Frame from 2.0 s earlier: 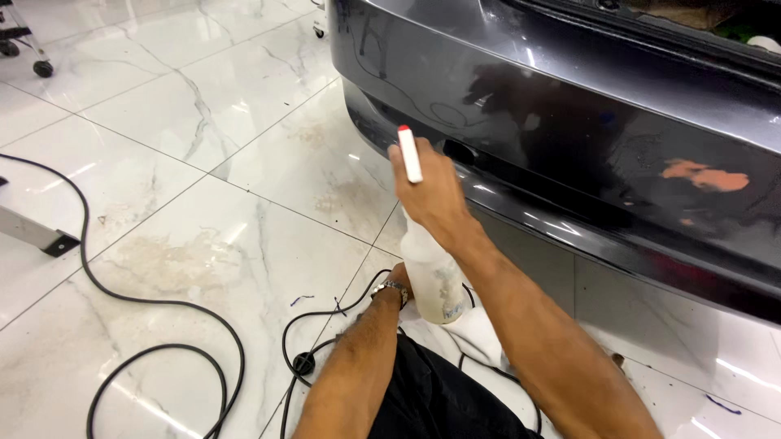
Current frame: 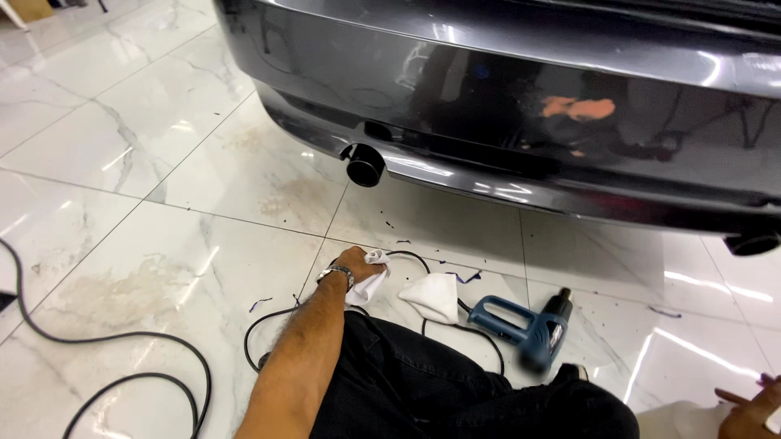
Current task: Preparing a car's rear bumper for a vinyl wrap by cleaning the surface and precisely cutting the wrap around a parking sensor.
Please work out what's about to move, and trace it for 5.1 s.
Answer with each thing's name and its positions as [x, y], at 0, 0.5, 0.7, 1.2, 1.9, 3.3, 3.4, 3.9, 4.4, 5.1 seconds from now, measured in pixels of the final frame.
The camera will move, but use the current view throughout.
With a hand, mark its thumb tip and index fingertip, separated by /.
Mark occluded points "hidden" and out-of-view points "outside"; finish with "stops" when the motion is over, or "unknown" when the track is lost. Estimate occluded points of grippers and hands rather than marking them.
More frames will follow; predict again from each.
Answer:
spray bottle with red trigger: [686, 422] [690, 435] [695, 436] outside [713, 425] stops
crumpled white cloth: [367, 280] [367, 281] [369, 285] [370, 283] [383, 291] [372, 297] [373, 297] [393, 308] stops
red plastic scraper tool: hidden hidden hidden hidden hidden outside outside [597, 365] [449, 231] [445, 101]
left hand: [388, 268]/[366, 261] [390, 270]/[367, 259] [393, 272]/[371, 267] [398, 274]/[381, 270] [413, 283]/[394, 282] [398, 288]/[380, 289] [401, 289]/[386, 289] [457, 298]/[466, 265] [497, 256]/[496, 257] [497, 101]/[493, 100]
right hand: outside/[768, 377] [744, 390]/[775, 402] [730, 395]/[748, 396] [701, 422]/[735, 435] outside/[682, 438] outside outside [640, 365]/[648, 363] [495, 264]/[487, 263] [515, 287]/[505, 288]

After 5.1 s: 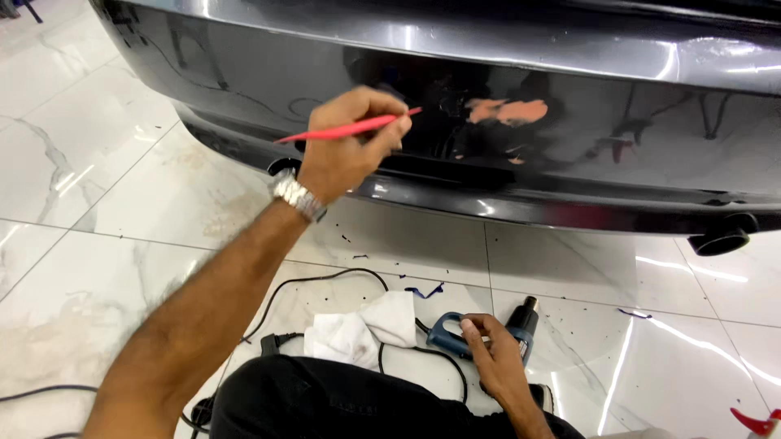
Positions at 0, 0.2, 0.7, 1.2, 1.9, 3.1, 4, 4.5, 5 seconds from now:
red plastic scraper tool: [350, 128] [364, 98] [372, 82] [386, 101] [397, 130] [393, 132] [400, 123] [410, 129] [408, 117]
left hand: [411, 125]/[408, 124] [415, 94]/[416, 92] [426, 77]/[422, 77] [425, 84]/[424, 82] [426, 100]/[426, 92] [436, 110]/[434, 102] [434, 100]/[432, 94] [439, 94]/[439, 88] [442, 83]/[439, 79]
right hand: [467, 322]/[460, 320] [460, 322]/[459, 318] [444, 327]/[447, 321] [442, 326]/[444, 322] [442, 328]/[445, 322] stops

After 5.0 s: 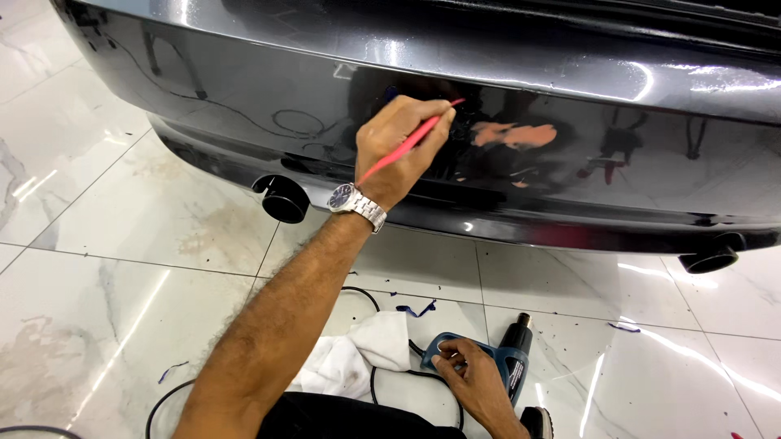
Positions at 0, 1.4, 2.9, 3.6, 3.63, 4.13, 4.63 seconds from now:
red plastic scraper tool: [409, 143] [417, 170] [412, 170] [399, 155] [405, 159] [400, 149] [405, 157]
left hand: [445, 109]/[443, 105] [442, 123]/[443, 112] [440, 126]/[443, 119] [434, 118]/[428, 116] [436, 121]/[430, 117] [428, 109]/[423, 103] [435, 119]/[430, 110]
right hand: [435, 358]/[438, 348] [436, 358]/[439, 349] [499, 224]/[511, 212] [500, 31]/[510, 22] [500, 32]/[511, 22] [505, 32]/[520, 16] [506, 32]/[520, 20]

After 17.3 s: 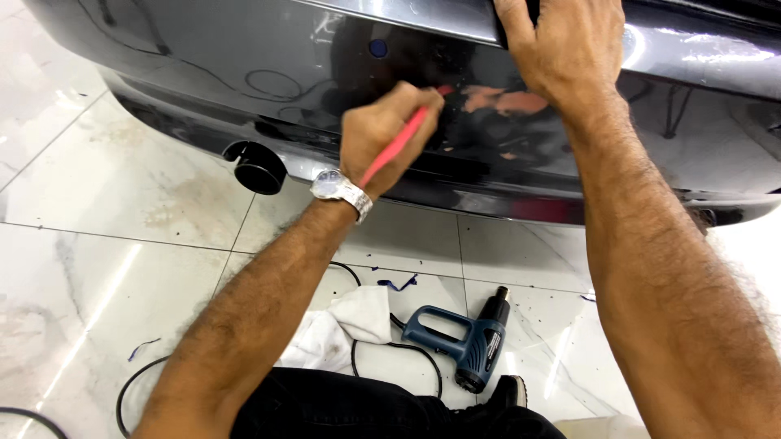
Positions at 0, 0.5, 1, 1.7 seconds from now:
red plastic scraper tool: [400, 139] [367, 119] [386, 113] [384, 130]
left hand: [432, 99]/[432, 95] [409, 87]/[405, 84] [420, 77]/[414, 75] [411, 86]/[402, 87]

